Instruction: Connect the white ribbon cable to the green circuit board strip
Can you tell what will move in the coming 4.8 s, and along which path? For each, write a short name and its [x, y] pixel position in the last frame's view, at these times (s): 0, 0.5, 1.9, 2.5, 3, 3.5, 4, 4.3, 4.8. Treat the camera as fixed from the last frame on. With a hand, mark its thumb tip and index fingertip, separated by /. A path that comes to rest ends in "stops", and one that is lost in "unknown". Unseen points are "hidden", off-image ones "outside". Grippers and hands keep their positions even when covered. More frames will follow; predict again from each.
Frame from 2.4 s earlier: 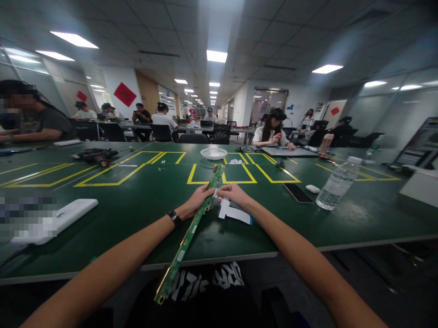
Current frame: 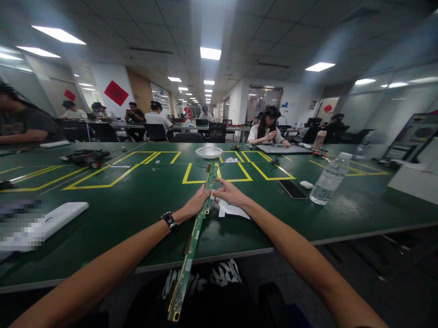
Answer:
long green circuit board strip: [201, 217] [205, 202] [223, 190] [223, 172] [219, 175] [218, 182] [220, 181] stops
white ribbon cable: [231, 210] [244, 201] [253, 199] [250, 193] stops
left hand: [212, 189]/[214, 183] [205, 182]/[199, 176] [211, 194]/[212, 187] [209, 192]/[211, 188] [210, 194]/[213, 190] [210, 195]/[212, 191] [208, 201]/[215, 195] [207, 200]/[213, 186] [212, 195]/[214, 181]
right hand: [212, 193]/[211, 180] [222, 186]/[226, 172] [242, 184]/[243, 181] [243, 183]/[241, 179] [219, 189]/[216, 185] [219, 191]/[219, 193] [224, 189]/[222, 189] [225, 187]/[223, 181] [231, 181]/[229, 170]

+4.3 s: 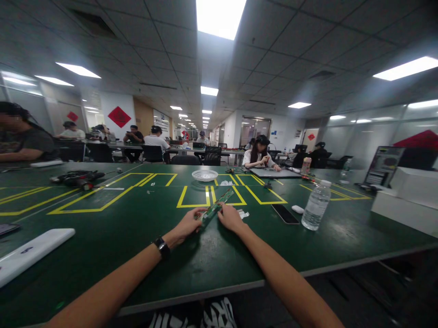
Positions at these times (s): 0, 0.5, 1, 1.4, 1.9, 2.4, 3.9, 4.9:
long green circuit board strip: [216, 207] [218, 204] [214, 204] [196, 228] [193, 235] [187, 236] [194, 240] [195, 241]
white ribbon cable: [244, 216] [244, 216] [244, 216] [244, 216] [244, 216] [238, 226] [223, 231] [224, 232]
left hand: [202, 225]/[209, 211] [207, 220]/[210, 206] [197, 201]/[208, 203] [196, 200]/[201, 207] [196, 203]/[195, 209] [199, 204]/[196, 209] [206, 210]/[206, 212] [206, 210]/[207, 210]
right hand: [220, 212]/[218, 205] [226, 206]/[224, 195] [222, 203]/[216, 198] [205, 225]/[194, 219] [234, 205]/[238, 200] [234, 213]/[238, 210] [208, 214]/[210, 219] [208, 215]/[210, 219]

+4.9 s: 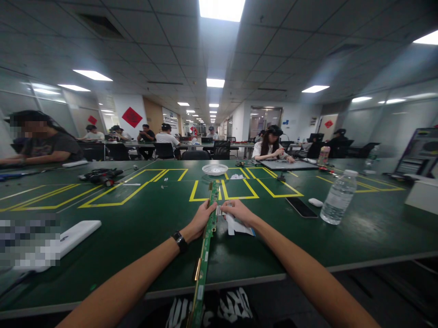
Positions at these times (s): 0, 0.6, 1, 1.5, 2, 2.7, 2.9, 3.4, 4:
long green circuit board strip: [209, 234] [209, 234] [210, 235] [210, 233] [235, 211] [233, 209] [233, 210] [232, 210] [234, 193]
white ribbon cable: [237, 226] [239, 227] [240, 228] [241, 230] [256, 215] [252, 213] stops
left hand: [218, 204]/[218, 203] [218, 204]/[219, 202] [217, 205]/[219, 204] [218, 205]/[220, 205] [205, 198]/[207, 196] [212, 203]/[213, 201] [213, 204]/[215, 202] stops
right hand: [220, 208]/[222, 213] [219, 210]/[221, 213] [218, 211]/[222, 215] [219, 211]/[222, 216] [254, 200]/[256, 203] [252, 202]/[253, 201] [252, 202]/[252, 200] [252, 202]/[251, 202] [251, 202]/[248, 196]

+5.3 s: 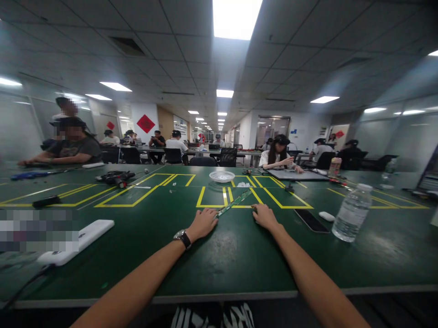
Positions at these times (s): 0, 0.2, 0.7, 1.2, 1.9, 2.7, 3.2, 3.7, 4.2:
long green circuit board strip: [232, 203] [232, 203] [231, 208] [234, 226] [230, 223] [235, 217] [222, 233] [218, 239] [215, 238]
white ribbon cable: [264, 222] [264, 222] [264, 222] [264, 222] [264, 222] [264, 222] [264, 222] [265, 223] [256, 229]
left hand: [218, 218]/[220, 215] [219, 218]/[218, 221] [228, 230]/[230, 224] [234, 237]/[236, 231] [228, 232]/[232, 220] [232, 230]/[232, 211] [224, 209]/[226, 210] [221, 209]/[223, 211] [224, 211]/[223, 213]
right hand: [255, 212]/[252, 207] [254, 211]/[252, 207] [249, 213]/[246, 209] [244, 215]/[241, 210] [238, 219]/[233, 213] [242, 203]/[244, 196] [223, 221]/[222, 207] [262, 212]/[266, 210] [245, 214]/[244, 211]

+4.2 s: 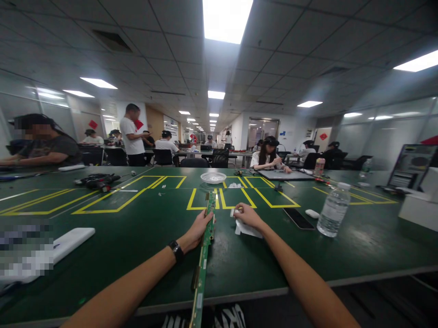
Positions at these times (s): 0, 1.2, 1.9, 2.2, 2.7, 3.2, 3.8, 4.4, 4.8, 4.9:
long green circuit board strip: [206, 241] [205, 245] [207, 247] [214, 243] [230, 217] [230, 215] [231, 214] [226, 194] stops
white ribbon cable: [246, 229] [237, 235] [240, 235] [247, 233] [257, 226] stops
right hand: [236, 215]/[235, 211] [217, 220]/[218, 220] [215, 220]/[218, 222] [223, 216]/[223, 218] [251, 212]/[249, 210] [251, 211]/[252, 208] [252, 211]/[251, 206] [251, 212]/[249, 201] [252, 212]/[250, 205] [252, 211]/[249, 205]

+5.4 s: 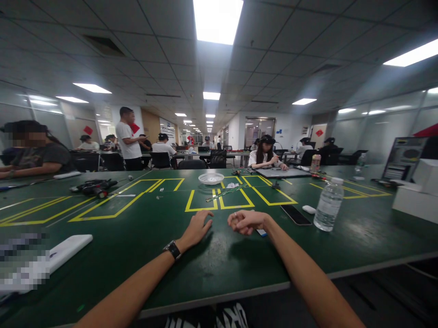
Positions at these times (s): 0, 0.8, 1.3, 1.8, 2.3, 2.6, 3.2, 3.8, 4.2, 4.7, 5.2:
long green circuit board strip: [223, 194] [223, 194] [223, 194] [223, 194] [222, 195] [224, 194] [206, 213] [204, 220] [202, 228] [198, 237] [198, 238]
white ribbon cable: [260, 231] [260, 231] [260, 231] [260, 231] [256, 223] [257, 219] [263, 220] [264, 221] [255, 222] [230, 224] [229, 226]
left hand: [212, 220]/[214, 217] [212, 222]/[215, 219] [212, 223]/[215, 221] [210, 219]/[212, 217] [212, 201]/[212, 199] [218, 204]/[217, 202] [211, 214]/[210, 209] [210, 217]/[212, 205] [208, 222]/[211, 214] [211, 214]/[208, 218] [210, 216]/[209, 219]
right hand: [236, 228]/[229, 224] [240, 201]/[236, 195] [233, 228]/[233, 225] [239, 213]/[240, 213] [250, 215]/[251, 211] [249, 215]/[250, 212] [249, 217]/[251, 212] [245, 216]/[250, 211] [228, 217]/[228, 212] [216, 216]/[219, 220] [215, 217]/[218, 220]

